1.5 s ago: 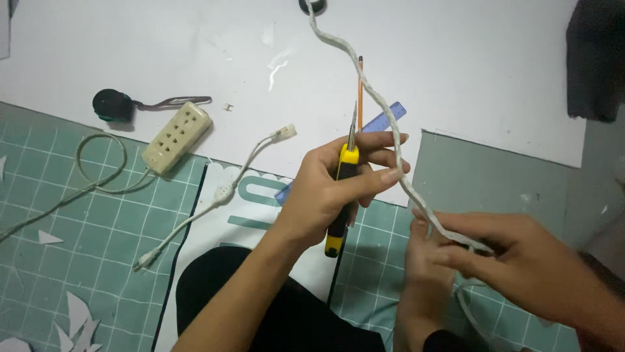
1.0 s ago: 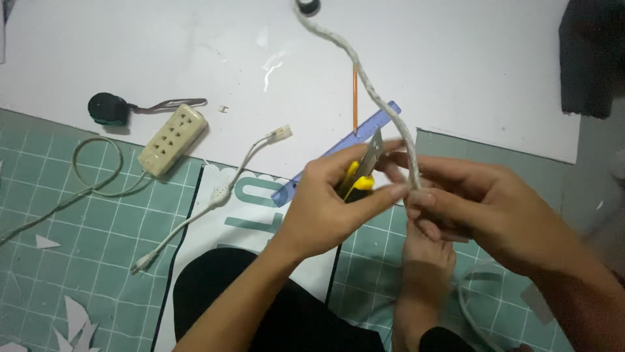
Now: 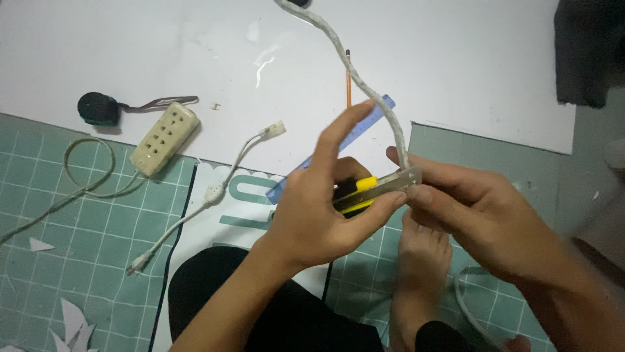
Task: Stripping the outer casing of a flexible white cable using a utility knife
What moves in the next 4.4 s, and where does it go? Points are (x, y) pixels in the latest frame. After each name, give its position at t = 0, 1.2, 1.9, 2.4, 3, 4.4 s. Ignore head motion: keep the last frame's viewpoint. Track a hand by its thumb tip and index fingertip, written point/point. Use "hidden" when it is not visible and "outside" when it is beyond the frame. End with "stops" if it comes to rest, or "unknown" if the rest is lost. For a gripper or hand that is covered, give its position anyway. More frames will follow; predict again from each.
yellow and black utility knife: (353, 194) (363, 205) (361, 200) (294, 155) (311, 165) (331, 170)
long flat white cable: (403, 158) (412, 167) (418, 166) (428, 176) (407, 172) (388, 163)
left hand: (401, 196)/(361, 98) (411, 204)/(385, 103) (409, 209)/(389, 104) (355, 157)/(317, 95) (359, 156)/(332, 127) (368, 156)/(373, 139)
right hand: (418, 196)/(390, 163) (426, 201)/(408, 173) (429, 203)/(407, 193) (436, 208)/(415, 192) (425, 222)/(414, 198) (417, 176)/(383, 167)

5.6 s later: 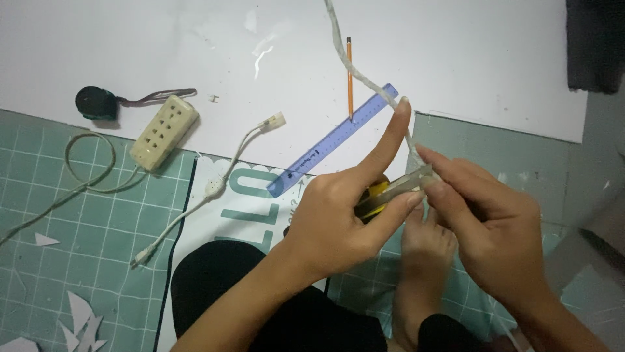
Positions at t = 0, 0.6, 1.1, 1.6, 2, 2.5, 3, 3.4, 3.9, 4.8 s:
yellow and black utility knife: (371, 199) (375, 199) (355, 173) (373, 185) (362, 186) (352, 177) (352, 175) (367, 182) (350, 175) (344, 173)
long flat white cable: (414, 154) (411, 158) (425, 154) (436, 195) (442, 199) (440, 183) (438, 183) (426, 182) (413, 186) (412, 188)
left hand: (414, 196)/(398, 104) (414, 195)/(384, 95) (409, 174)/(351, 78) (422, 199)/(403, 130) (409, 180)/(398, 141) (393, 170)/(380, 133) (397, 176)/(384, 134) (414, 193)/(397, 151) (398, 177)/(367, 110) (388, 170)/(356, 85)
right hand: (434, 191)/(425, 152) (438, 189)/(428, 164) (450, 188)/(430, 161) (458, 234)/(426, 191) (466, 245)/(439, 207) (463, 219)/(437, 184) (462, 222)/(438, 188) (445, 188)/(416, 219) (432, 204)/(401, 201) (436, 205)/(405, 212)

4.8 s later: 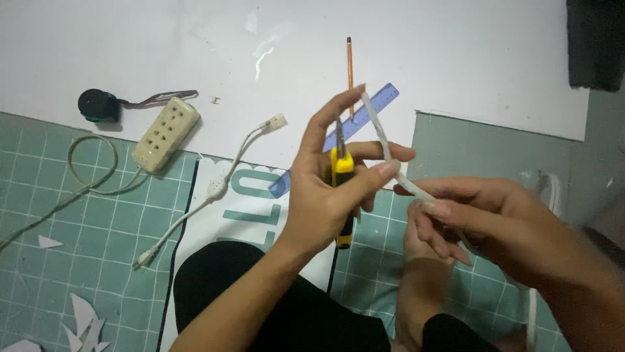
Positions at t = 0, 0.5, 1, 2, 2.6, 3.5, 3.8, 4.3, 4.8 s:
yellow and black utility knife: (343, 174) (334, 169) (299, 156) (319, 159) (337, 167) (338, 167) (339, 165) (381, 211) (372, 214)
long flat white cable: (412, 189) (416, 189) (408, 172) (411, 182) (407, 182) (402, 188) (408, 195) (443, 170) (440, 181)
left hand: (387, 171)/(354, 86) (378, 162)/(346, 81) (327, 121)/(283, 52) (367, 155)/(358, 82) (387, 166)/(384, 129) (384, 163)/(385, 118) (385, 162)/(389, 106) (413, 219)/(425, 127) (412, 221)/(426, 125)
right hand: (436, 206)/(406, 213) (445, 219)/(405, 183) (451, 208)/(424, 190) (450, 213)/(426, 199) (414, 208)/(416, 212) (408, 216)/(416, 225) (415, 225)/(383, 215) (446, 209)/(423, 193) (448, 237)/(413, 199)

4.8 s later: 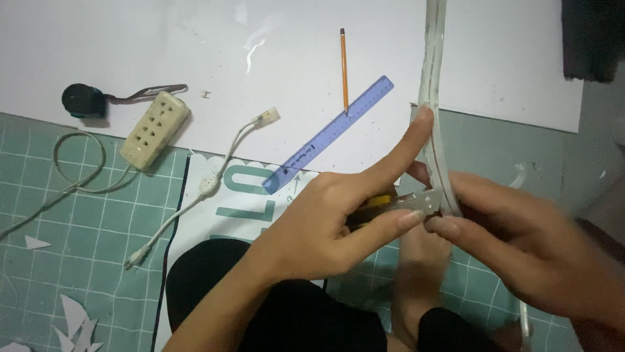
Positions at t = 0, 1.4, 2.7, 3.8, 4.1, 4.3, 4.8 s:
long flat white cable: (439, 176) (443, 176) (451, 183) (416, 168) (419, 171) (423, 165) (425, 166)
left hand: (410, 217)/(425, 118) (414, 223)/(430, 117) (426, 206)/(433, 128) (398, 206)/(391, 91) (398, 210)/(394, 96) (405, 204)/(398, 102) (409, 203)/(406, 109)
right hand: (447, 232)/(411, 194) (450, 218)/(428, 205) (450, 221)/(449, 189) (426, 215)/(415, 173) (424, 217)/(416, 171) (429, 208)/(414, 173) (432, 206)/(416, 177)

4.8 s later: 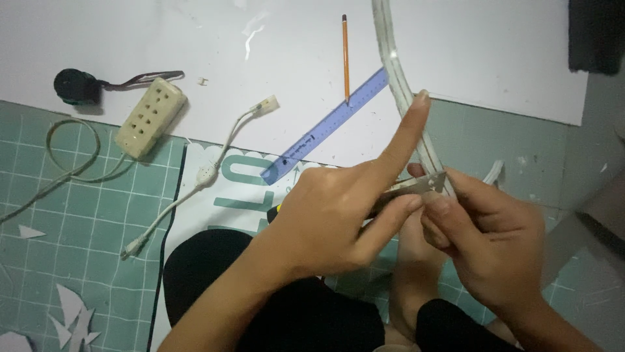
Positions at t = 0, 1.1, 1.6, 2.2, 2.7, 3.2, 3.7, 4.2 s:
yellow and black utility knife: (383, 198) (319, 156) (329, 158) (327, 155) (345, 157) (351, 175) (349, 178) (367, 166)
long flat white cable: (430, 159) (417, 173) (409, 154) (413, 168) (419, 144) (424, 153) (419, 162) (473, 192)
left hand: (413, 198)/(412, 99) (382, 152)/(346, 66) (393, 167)/(368, 88) (389, 160)/(364, 100) (383, 156)/(362, 58) (390, 172)/(379, 65) (387, 177)/(385, 78) (391, 168)/(342, 66)
right hand: (435, 201)/(419, 171) (438, 218)/(419, 188) (423, 191)/(417, 161) (422, 207)/(414, 181) (422, 172)/(412, 148) (428, 193)/(415, 140) (432, 197)/(414, 158) (371, 221)/(354, 187)

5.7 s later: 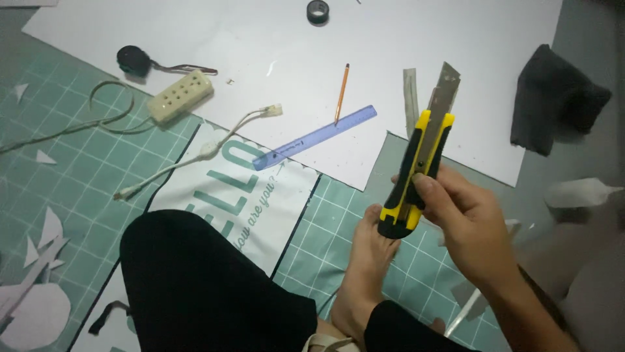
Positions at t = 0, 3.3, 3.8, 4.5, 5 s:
yellow and black utility knife: (422, 156) (403, 170) (386, 168) (342, 120) (349, 166)
long flat white cable: (410, 117) (392, 133) (376, 128) (414, 145) (390, 146)
right hand: (425, 183)/(403, 179) (402, 201)/(380, 209) (385, 204)/(370, 205) (417, 165)/(413, 136) (408, 184)/(395, 152)

